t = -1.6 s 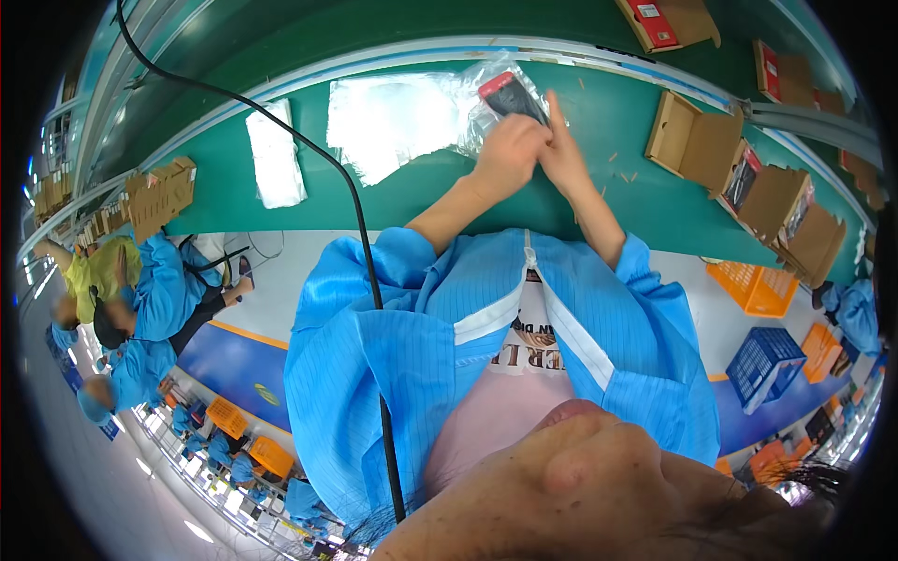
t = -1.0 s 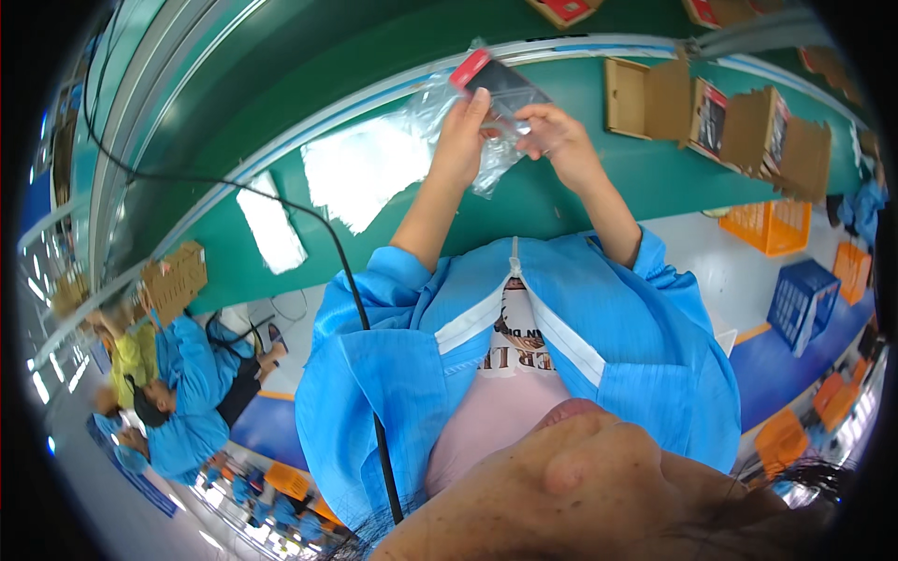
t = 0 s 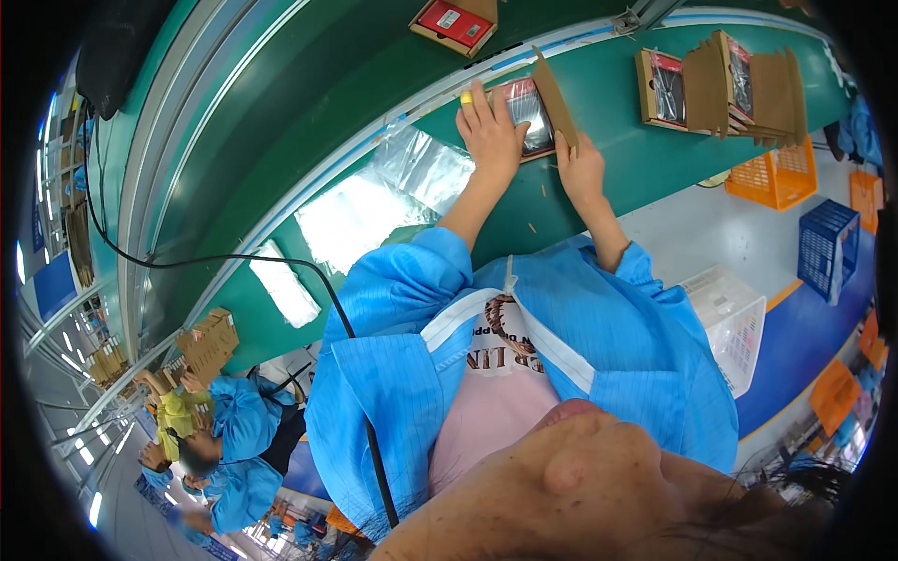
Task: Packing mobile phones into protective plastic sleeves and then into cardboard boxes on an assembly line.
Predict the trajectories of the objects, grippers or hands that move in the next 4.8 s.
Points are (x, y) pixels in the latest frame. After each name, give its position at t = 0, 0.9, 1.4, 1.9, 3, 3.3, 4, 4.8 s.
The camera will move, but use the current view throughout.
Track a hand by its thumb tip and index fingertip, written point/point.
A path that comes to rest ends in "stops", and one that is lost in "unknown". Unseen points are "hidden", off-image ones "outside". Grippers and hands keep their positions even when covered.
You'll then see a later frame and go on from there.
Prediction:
red and black phone: (522, 118) (673, 91) stops
brown cardboard box: (536, 112) (682, 92) stops
clear plastic sleeve: (522, 118) (673, 91) stops
red and black phone: (453, 22) (453, 22) (453, 22) hidden (513, 167) (467, 173) (429, 206) (407, 198)
brown cardboard box: (457, 22) (457, 22) (457, 22) (441, 73) (584, 81) stops
left hand: (526, 122)/(506, 94) (468, 190)/(460, 184) (461, 183)/(455, 181) (457, 188)/(454, 185) (457, 190)/(453, 189) (447, 184)/(445, 183) (414, 167)/(413, 167) (406, 170)/(403, 169)
right hand: (563, 133)/(567, 132) (496, 77)/(516, 65) (553, 42)/(555, 22) (502, 66)/(483, 46) (529, 125)/(537, 110) (528, 147)/(519, 141) (492, 203)/(486, 190) (464, 198)/(468, 191)

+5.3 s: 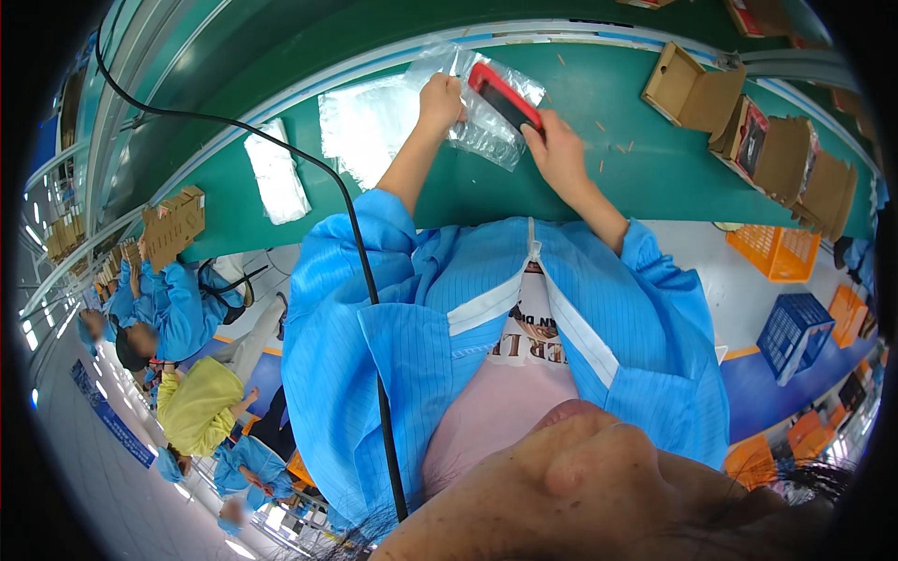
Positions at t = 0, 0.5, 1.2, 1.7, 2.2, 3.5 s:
red and black phone: (507, 101) (500, 91) (497, 39) (522, 59) (644, 71) (760, 141)
brown cardboard box: (692, 91) (692, 91) (692, 91) (692, 91) (653, 87) (769, 147)
clear plastic sleeve: (491, 104) (491, 86) (500, 42) (527, 61) (644, 73) (760, 141)
left hand: (459, 81)/(462, 87) (503, 103)/(500, 97) (470, 122)/(457, 98) (495, 41)/(509, 40) (643, 82)/(647, 59) outside
right hand: (528, 127)/(538, 123) (521, 105)/(530, 91) (538, 58)/(525, 48) (615, 139)/(597, 132) (651, 110)/(646, 121) (748, 194)/(741, 214)

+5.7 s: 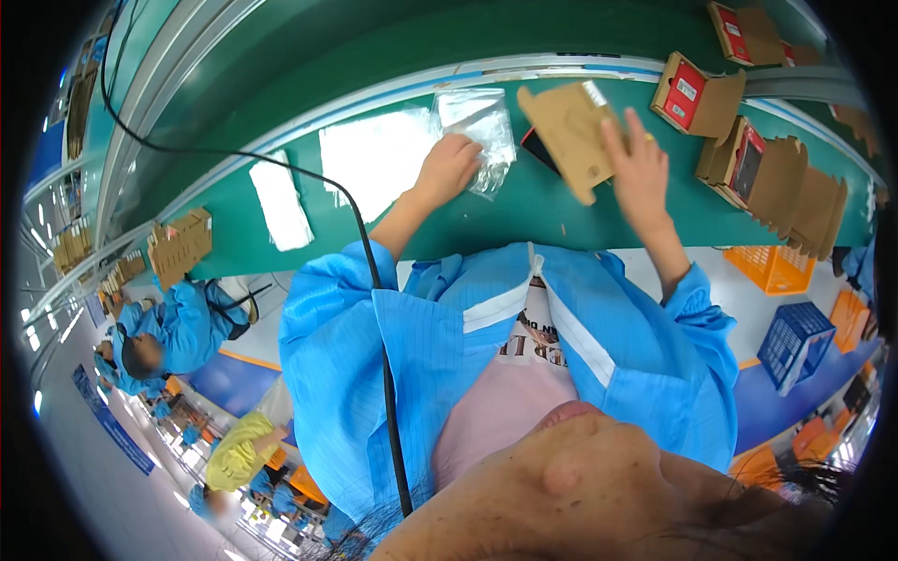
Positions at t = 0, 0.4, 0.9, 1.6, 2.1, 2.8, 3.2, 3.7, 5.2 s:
red and black phone: (540, 149) (512, 199) (561, 178) (575, 190) (512, 144) (599, 128) (604, 133) (585, 138) (542, 157)
brown cardboard box: (575, 135) (629, 111) stops
clear plastic sleeve: (477, 129) (464, 130) (404, 71) (430, 118) (430, 118) (430, 118) (450, 98) (439, 101) (439, 101)
clear plastic sleeve: hidden hidden hidden (418, 166) (410, 151) (485, 151) (474, 154) (482, 155) (524, 132)
left hand: (476, 158)/(477, 145) (465, 141)/(463, 138) (405, 92)/(403, 88) (424, 175)/(414, 169) (353, 135)/(364, 138) (481, 152)/(496, 150) (434, 102)/(435, 91) (491, 148)/(486, 144) (509, 167)/(513, 156)
right hand: (627, 159)/(609, 123) (600, 183)/(617, 183) (554, 183)/(571, 138) (602, 174)/(592, 175) (535, 135)/(539, 132) (636, 139)/(629, 135) (645, 146)/(637, 140) (624, 150)/(618, 144) (566, 177)/(563, 184)

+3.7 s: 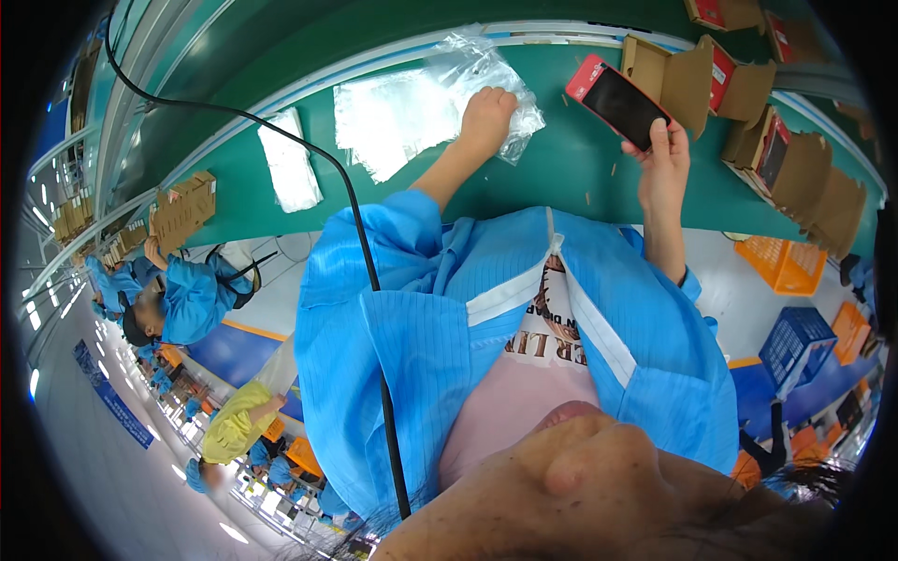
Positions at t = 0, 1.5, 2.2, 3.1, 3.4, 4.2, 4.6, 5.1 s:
red and black phone: (620, 104) (576, 119) (594, 123) (622, 95) (612, 88) (786, 149) stops
brown cardboard box: (666, 80) (666, 80) (666, 80) (630, 82) (626, 85) (796, 158) stops
clear plastic sleeve: (508, 115) (560, 90) (596, 131) (621, 91) (613, 88) (786, 149) stops
red and black phone: hidden hidden hidden outside outside outside outside (605, 14)
brown cardboard box: hidden hidden hidden outside outside outside outside (562, 121)
left hand: (519, 109)/(514, 105) (540, 126)/(546, 115) (565, 123)/(570, 131) (616, 105)/(606, 85) (602, 94)/(599, 53) (522, 75)/(519, 61) (511, 130)/(506, 122) (509, 124)/(505, 118)
right hand: (662, 119)/(654, 113) (600, 141)/(596, 148) (595, 142)/(585, 127) (649, 115)/(645, 116) (642, 113)/(644, 116) (721, 183)/(715, 198) outside (613, 146)/(590, 122)

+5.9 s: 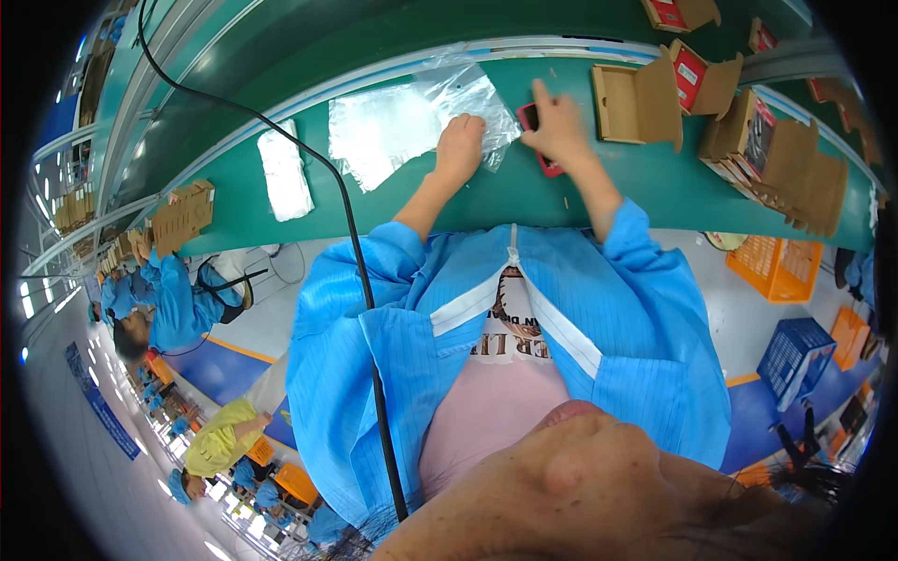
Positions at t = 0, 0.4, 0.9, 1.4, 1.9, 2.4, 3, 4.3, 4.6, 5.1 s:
red and black phone: (540, 139) (511, 122) (481, 117) (474, 78) (519, 75) (621, 101) (603, 106) (770, 154) (710, 131) outside
brown cardboard box: (637, 102) (637, 102) (637, 102) (637, 102) (637, 102) (614, 102) (606, 100) (771, 158) (719, 137) outside
clear plastic sleeve: (480, 112) (476, 115) (477, 104) (484, 88) (522, 87) (612, 105) (589, 106) (761, 151) (704, 134) outside
stack of packed cardboard boxes: hidden hidden hidden hidden hidden hidden hidden (770, 161) (716, 137) outside
left hand: (483, 131)/(484, 128) (488, 123)/(487, 121) (480, 124)/(489, 111) (469, 124)/(469, 106) (504, 71)/(515, 75) (592, 104)/(596, 89) (581, 118)/(590, 90) (730, 94)/(732, 104) (642, 87)/(649, 90) outside
right hand: (532, 134)/(541, 85) (547, 143)/(549, 133) (514, 142)/(512, 139) (504, 100)/(515, 79) (552, 140)/(540, 142) (635, 131)/(637, 134) (632, 131)/(635, 131) (747, 196)/(730, 183) (701, 185)/(691, 174) outside

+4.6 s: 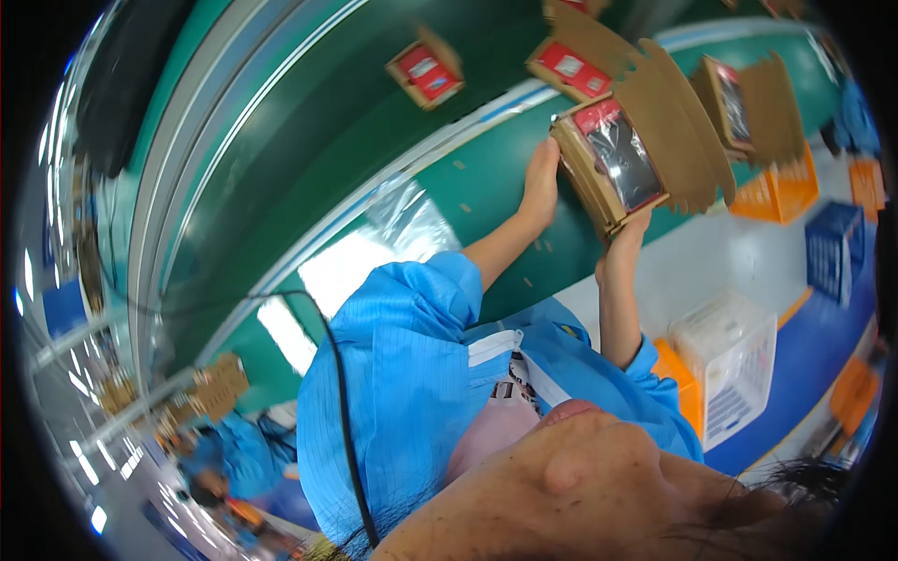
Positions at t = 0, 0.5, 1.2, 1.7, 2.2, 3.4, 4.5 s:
red and black phone: (619, 154) (297, 140) (271, 152) (271, 152) hidden hidden hidden
brown cardboard box: (636, 147) (302, 136) (277, 151) (277, 151) hidden hidden hidden
clear plastic sleeve: (619, 154) (297, 140) (271, 152) (271, 152) hidden hidden hidden
stack of packed cardboard boxes: (624, 161) (287, 155) (267, 186) stops
red and black phone: (425, 73) (425, 73) (432, 86) (469, 140) (509, 205) (454, 229) (417, 177)
brown cardboard box: (427, 69) (427, 69) (429, 77) (500, 206) (591, 160) stops
clear plastic sleeve: hidden hidden (422, 235) (442, 235) (419, 237) (413, 230) (426, 187)
left hand: (539, 143)/(553, 135) (269, 176)/(282, 157) (432, 254)/(423, 243) (446, 259)/(437, 252) (437, 254)/(432, 248) (443, 254)/(443, 245) (413, 184)/(412, 171)
right hand: (644, 203)/(634, 191) (334, 138)/(356, 137) (450, 78)/(462, 76) (551, 199)/(516, 196) (565, 223)/(581, 205) (466, 252)/(473, 229) (610, 227)/(618, 215)

